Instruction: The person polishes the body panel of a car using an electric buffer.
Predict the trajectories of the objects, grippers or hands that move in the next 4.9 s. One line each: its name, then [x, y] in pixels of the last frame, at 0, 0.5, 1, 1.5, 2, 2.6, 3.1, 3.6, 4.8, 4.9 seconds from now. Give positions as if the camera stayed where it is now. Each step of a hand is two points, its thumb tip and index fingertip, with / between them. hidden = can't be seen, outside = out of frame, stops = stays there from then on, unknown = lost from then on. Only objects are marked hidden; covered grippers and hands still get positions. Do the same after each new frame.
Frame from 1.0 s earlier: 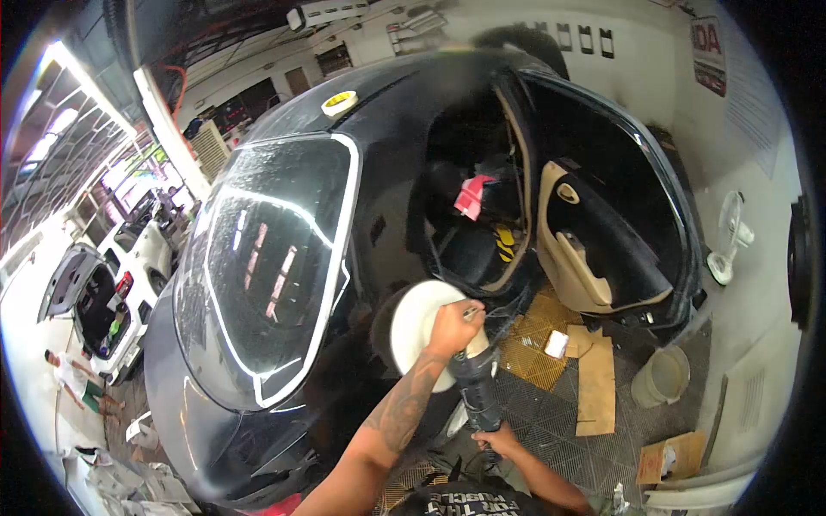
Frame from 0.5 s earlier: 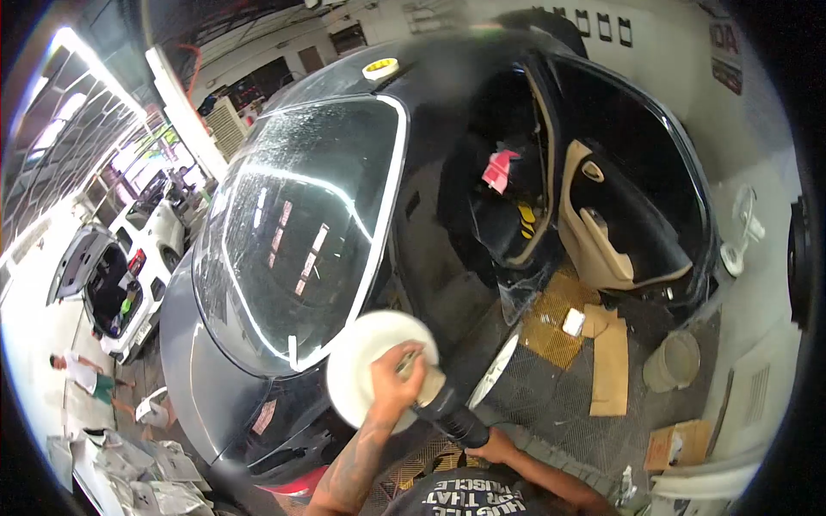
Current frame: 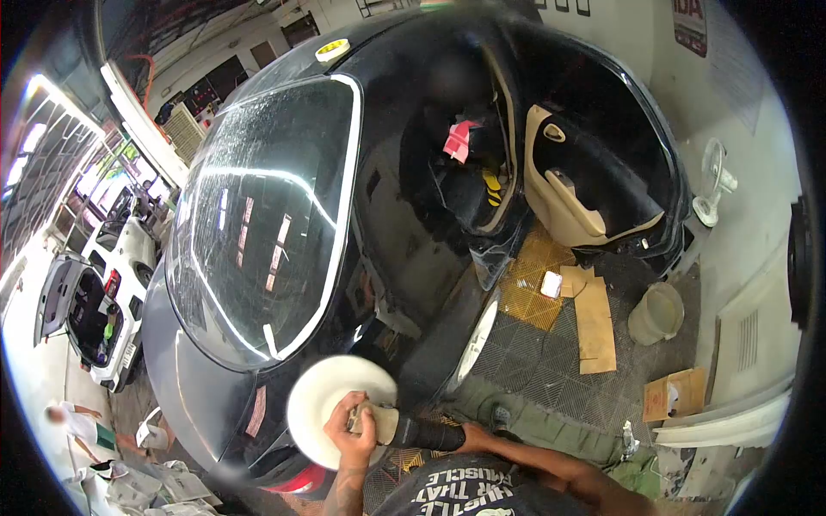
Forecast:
electric buffer with white pad: [382, 423] [410, 338] [394, 317] [422, 169] [427, 110] [435, 49] [419, 67] [434, 57] [428, 88] [424, 102]
left hand: [364, 409]/[362, 398] [386, 309]/[382, 300] [366, 281]/[361, 272] [410, 110]/[405, 109] [411, 58]/[405, 64] [406, 15]/[406, 20] [380, 35]/[378, 42] [413, 17]/[413, 23] [420, 37]/[418, 40] [418, 46]/[414, 49]
right hand: [446, 458]/[451, 432] [491, 371]/[497, 353] [482, 345]/[479, 329] [506, 234]/[500, 225] [519, 186]/[500, 183] [507, 127]/[508, 136] [510, 145]/[514, 155] [506, 151]/[502, 153] [511, 185]/[492, 192] [509, 197]/[491, 206]

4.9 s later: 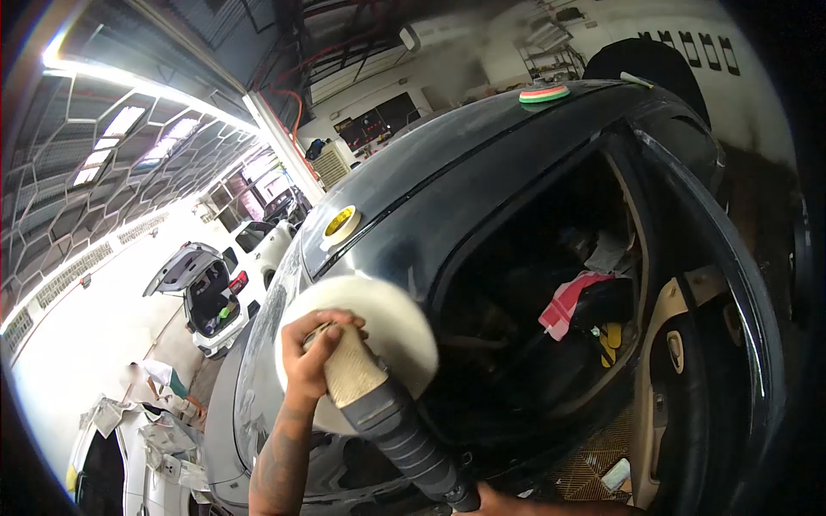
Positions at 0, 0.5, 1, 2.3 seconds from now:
electric buffer with white pad: [368, 393] [347, 413] [356, 390] [331, 461]
left hand: [334, 332]/[349, 321] [309, 358]/[322, 347] [317, 326]/[333, 315] [279, 436]/[291, 422]
right hand: [452, 513]/[454, 494] outside/[453, 494] outside/[455, 484] outside/[440, 505]

